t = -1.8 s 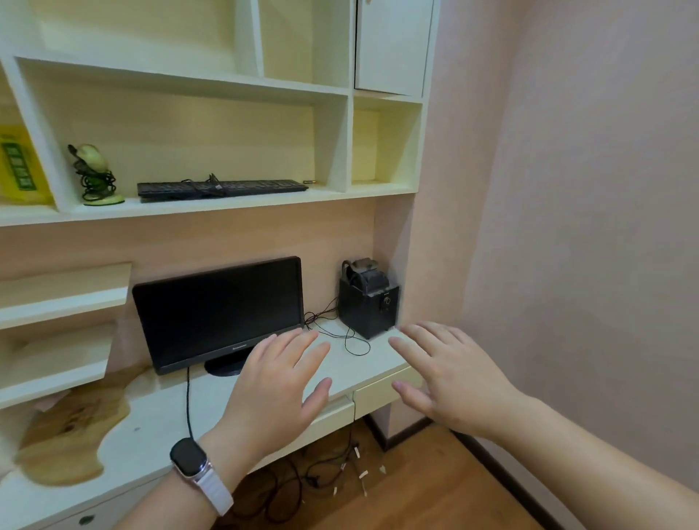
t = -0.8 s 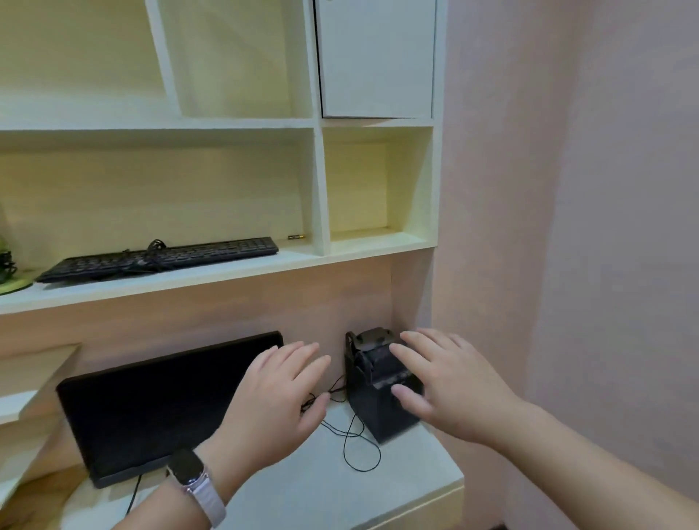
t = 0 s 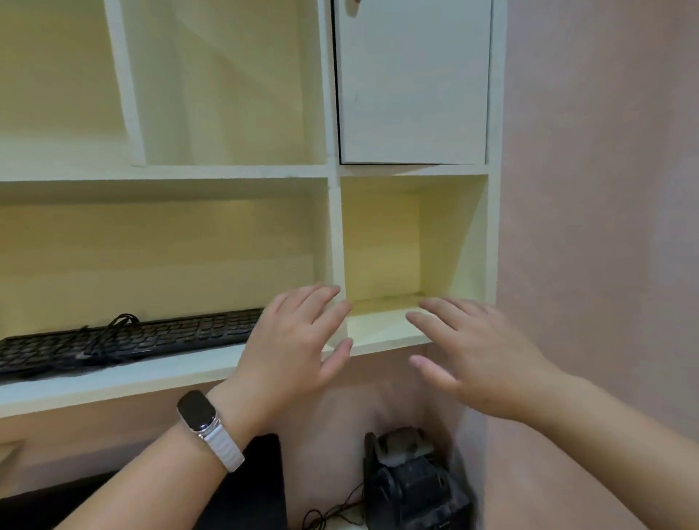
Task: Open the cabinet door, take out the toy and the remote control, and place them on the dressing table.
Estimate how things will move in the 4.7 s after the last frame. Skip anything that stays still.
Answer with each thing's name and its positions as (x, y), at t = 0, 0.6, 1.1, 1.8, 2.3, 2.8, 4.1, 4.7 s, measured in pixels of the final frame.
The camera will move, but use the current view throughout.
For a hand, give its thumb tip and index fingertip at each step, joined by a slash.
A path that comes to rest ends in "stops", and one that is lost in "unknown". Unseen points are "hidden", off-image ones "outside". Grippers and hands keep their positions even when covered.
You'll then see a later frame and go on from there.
white cabinet door: (413, 71) (413, 71) (411, 41) outside outside outside (592, 3) (592, 3)
white and purple toy bubble gun: hidden hidden hidden (369, 124) (369, 124) (369, 124) (391, 119) (426, 60)
glossy black remote control: hidden hidden hidden (400, 146) (400, 146) (400, 146) (392, 142) (419, 115)
left hand: (344, 338)/(341, 308) (336, 201)/(338, 169) (335, 200)/(334, 167) (335, 203)/(334, 168) (358, 216)/(371, 190) (360, 215)/(366, 195) (390, 135)/(383, 105) (421, 94)/(417, 43)
right hand: (416, 358)/(416, 322) (363, 177)/(355, 136) (345, 160)/(338, 125) (393, 140)/(399, 107) (597, 99)/(611, 83) (582, 135)/(599, 125) (408, 144)/(423, 142) (442, 135)/(449, 115)

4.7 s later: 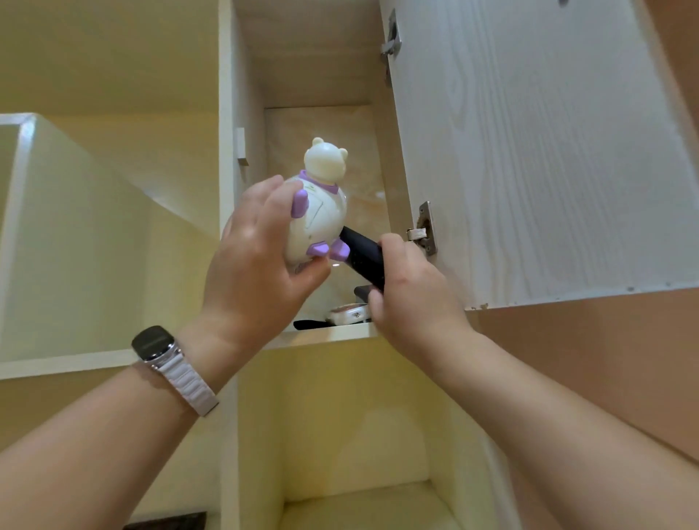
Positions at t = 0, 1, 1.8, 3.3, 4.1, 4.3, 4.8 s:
white and purple toy bubble gun: (315, 213) (118, 358) hidden hidden hidden hidden hidden
glossy black remote control: (366, 258) (386, 394) hidden hidden hidden hidden hidden
left hand: (319, 249)/(299, 198) (179, 397)/(91, 324) unknown
right hand: (380, 285)/(381, 262) (319, 474)/(356, 450) unknown

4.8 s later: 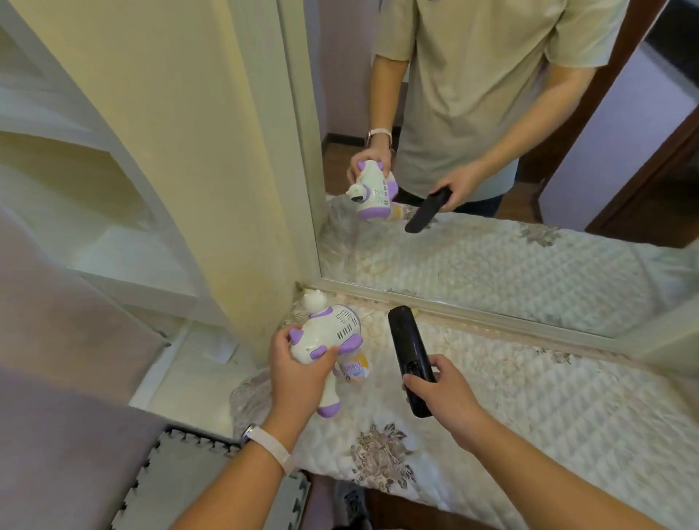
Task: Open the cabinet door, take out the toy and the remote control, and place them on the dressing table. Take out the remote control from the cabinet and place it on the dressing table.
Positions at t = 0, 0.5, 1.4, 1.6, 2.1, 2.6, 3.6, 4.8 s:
white and purple toy bubble gun: (327, 337) (319, 304) (317, 323) (317, 325) (323, 336) (323, 336) hidden hidden
glossy black remote control: (412, 358) (385, 348) (383, 349) (381, 347) (378, 337) (378, 337) hidden hidden
left hand: (337, 352)/(307, 337) (326, 321)/(303, 310) (325, 342)/(304, 324) (322, 358)/(307, 332) (332, 417)/(315, 380) outside unknown
right hand: (404, 377)/(413, 368) (371, 351)/(381, 348) (383, 365)/(387, 362) (386, 364)/(392, 354) (384, 396)/(375, 367) outside unknown

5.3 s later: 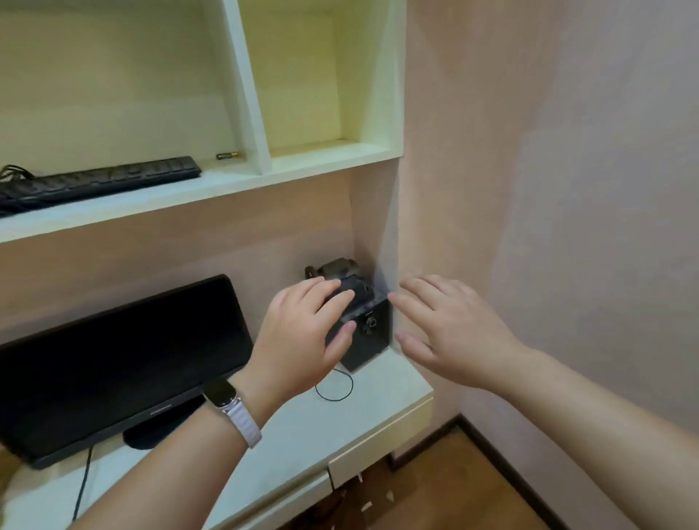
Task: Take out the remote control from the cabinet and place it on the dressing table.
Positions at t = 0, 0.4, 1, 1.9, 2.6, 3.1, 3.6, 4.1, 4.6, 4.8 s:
white remote with orange buttons: hidden outside outside outside outside outside (401, 26) (394, 37) (389, 119) (403, 160)
flat black rectangular box: hidden outside outside outside outside outside outside outside (324, 93) (338, 162)
left hand: (346, 321)/(343, 295) (319, 220)/(319, 197) (331, 45)/(324, 19) outside outside outside outside outside (343, 97)/(335, 94) (362, 153)/(356, 145)
right hand: (401, 332)/(402, 300) (360, 221)/(366, 198) (356, 54)/(355, 35) outside outside (412, 15)/(405, 7) (402, 59)/(410, 43) (389, 70)/(391, 59) (385, 136)/(383, 129) (398, 173)/(398, 159)

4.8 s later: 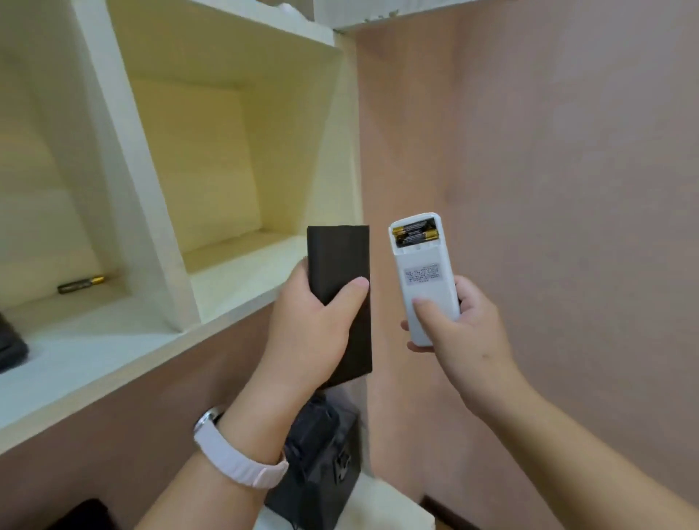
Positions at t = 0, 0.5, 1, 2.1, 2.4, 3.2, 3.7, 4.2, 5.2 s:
white remote with orange buttons: (425, 280) (658, 422) hidden hidden hidden hidden hidden hidden hidden
flat black rectangular box: (341, 301) (492, 410) outside hidden hidden hidden hidden hidden hidden
left hand: (362, 275)/(352, 265) (521, 396)/(512, 380) unknown
right hand: (414, 295)/(418, 279) (639, 441)/(635, 417) unknown

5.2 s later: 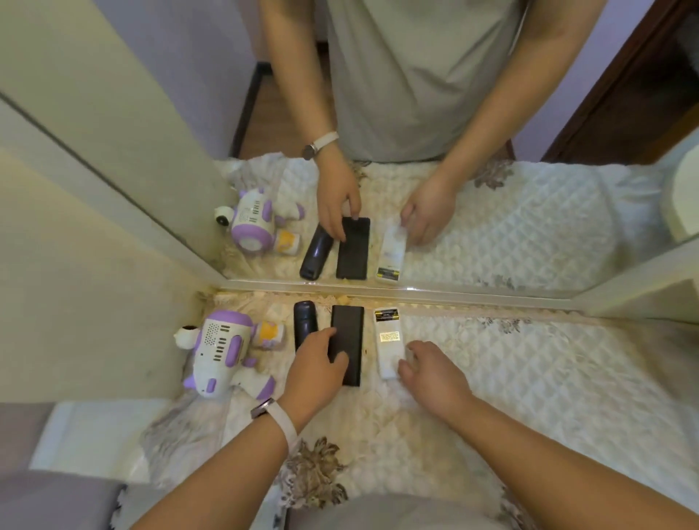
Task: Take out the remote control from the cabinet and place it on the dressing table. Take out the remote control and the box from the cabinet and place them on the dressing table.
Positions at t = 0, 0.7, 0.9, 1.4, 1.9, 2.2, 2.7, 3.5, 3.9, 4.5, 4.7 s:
flat black rectangular box: (346, 344) (335, 299) (335, 299) (335, 299) hidden hidden hidden hidden hidden hidden hidden
left hand: (344, 350)/(334, 327) (309, 529)/(284, 487) outside unknown
right hand: (400, 358)/(405, 353) (354, 462)/(336, 421) outside/(281, 525) outside unknown

